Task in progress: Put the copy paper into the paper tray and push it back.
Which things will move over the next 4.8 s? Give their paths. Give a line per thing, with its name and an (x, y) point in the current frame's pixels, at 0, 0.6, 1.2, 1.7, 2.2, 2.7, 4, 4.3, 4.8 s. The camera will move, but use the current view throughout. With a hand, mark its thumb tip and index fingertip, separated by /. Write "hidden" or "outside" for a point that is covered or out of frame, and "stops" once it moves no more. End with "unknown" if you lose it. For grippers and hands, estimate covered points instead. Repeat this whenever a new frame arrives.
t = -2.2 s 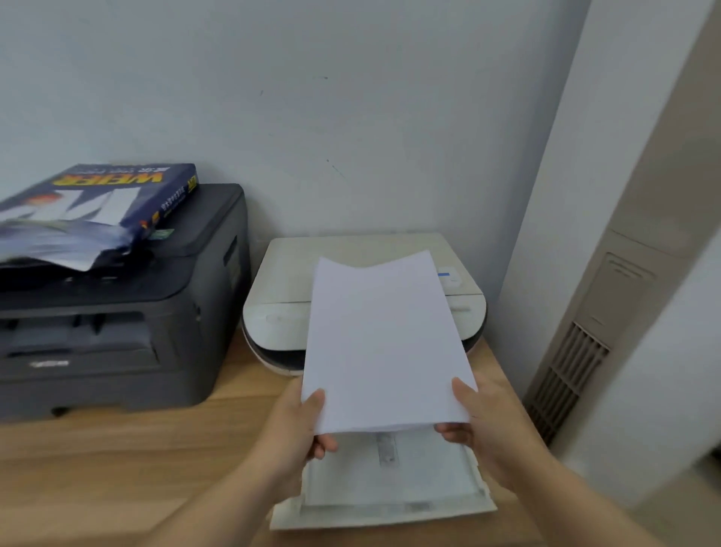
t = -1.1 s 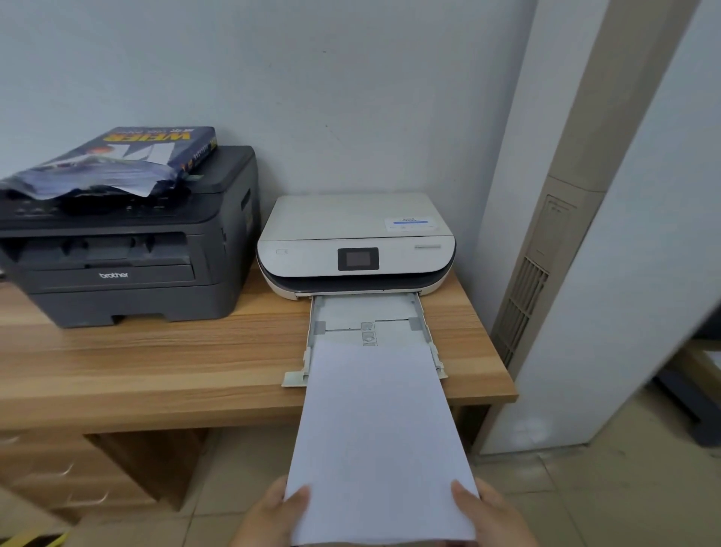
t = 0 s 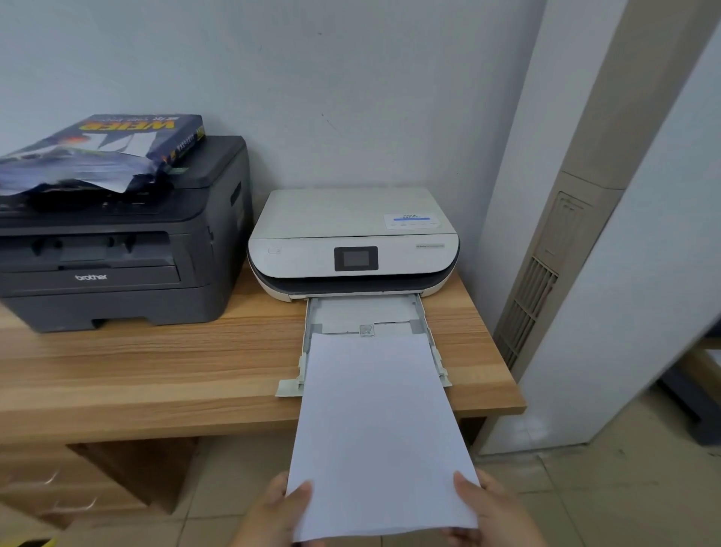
stack of white copy paper: (377, 426) (377, 406) (375, 404) (370, 384) (367, 376) (372, 375) (366, 355) (365, 349) (367, 346)
left hand: (319, 486)/(320, 488) (315, 458)/(321, 460) (316, 450)/(320, 452) (311, 429)/(318, 428) (291, 369)/(295, 384) (333, 321)/(326, 306) (300, 341)/(302, 320) (299, 341)/(302, 320) (289, 347)/(298, 323)
right hand: (446, 477)/(438, 484) (446, 449)/(438, 449) (438, 442)/(430, 447) (430, 424)/(419, 429) (426, 413)/(415, 418) (423, 408)/(434, 417) (409, 396)/(414, 405) (420, 375)/(411, 382) (426, 380)/(419, 376)

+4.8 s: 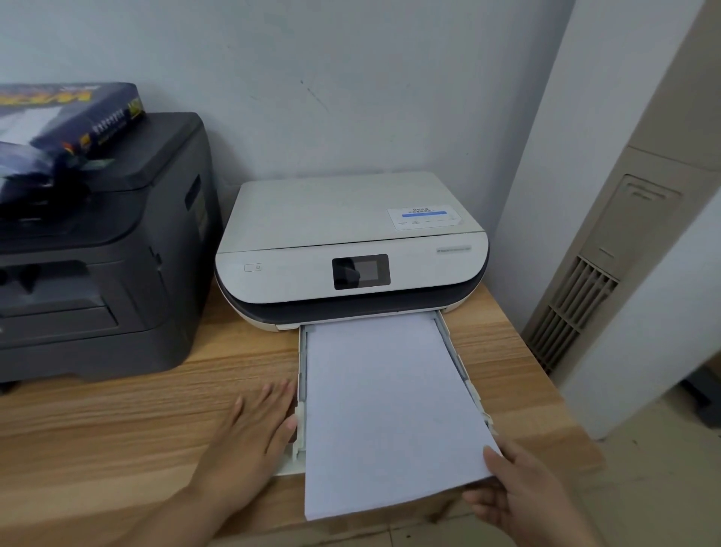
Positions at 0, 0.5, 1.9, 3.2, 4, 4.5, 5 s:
stack of white copy paper: (389, 395) (384, 385) (375, 372) (376, 371) stops
left hand: (285, 424)/(292, 369) (273, 442)/(286, 381) (273, 442)/(288, 383) (276, 443)/(290, 383) (282, 438)/(291, 384) (286, 410)/(299, 377) (308, 373)/(322, 363)
right hand: (475, 443)/(465, 435) (471, 437)/(459, 421) (417, 418)/(416, 359) (402, 414)/(411, 376) (398, 405)/(413, 380) (494, 360)/(488, 342) (459, 368)/(448, 352)

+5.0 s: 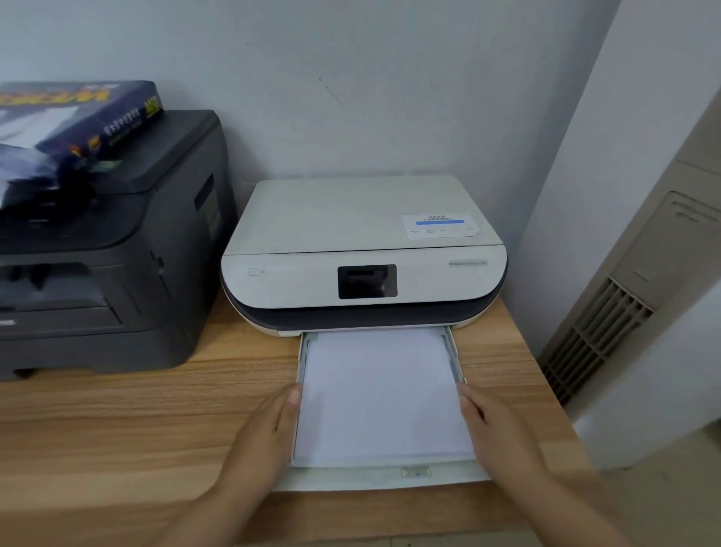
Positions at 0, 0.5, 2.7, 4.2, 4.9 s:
left hand: (300, 388)/(317, 376) (303, 392)/(297, 369) (299, 348)/(306, 334) (297, 372)/(305, 353) (303, 380)/(306, 357)
right hand: (461, 393)/(452, 373) (460, 388)/(461, 387) (453, 348)/(443, 343) (461, 367)/(458, 371) (454, 380)/(459, 382)

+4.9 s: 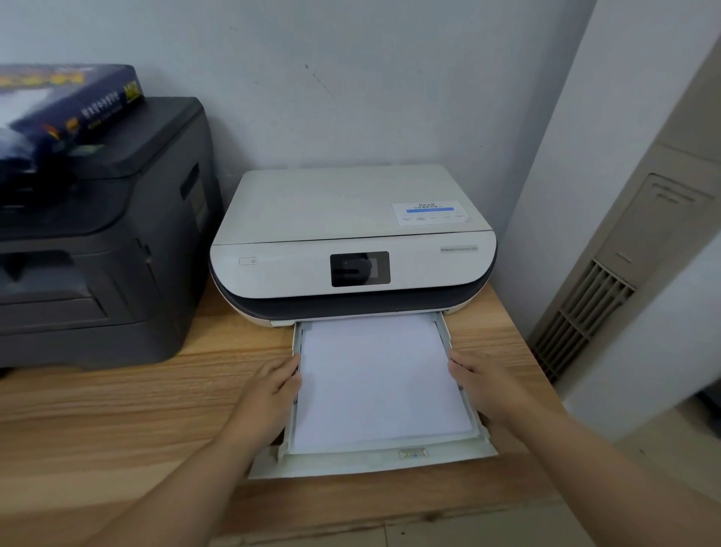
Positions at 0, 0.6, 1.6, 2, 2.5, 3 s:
stack of white copy paper: (377, 372) (377, 372) (376, 346) (372, 330) (366, 322) hidden
white printer paper tray: (379, 388) (379, 388) (378, 363) (374, 339) (364, 326) (360, 321)
left hand: (300, 368)/(302, 346) (285, 501)/(234, 377) (299, 413)/(250, 326) (302, 358)/(258, 280) (306, 325)/(267, 248) (308, 318)/(274, 245)
right hand: (451, 361)/(455, 365) (471, 483)/(511, 366) (441, 406)/(478, 300) (420, 343)/(449, 255) (413, 320)/(413, 235) (416, 315)/(392, 239)

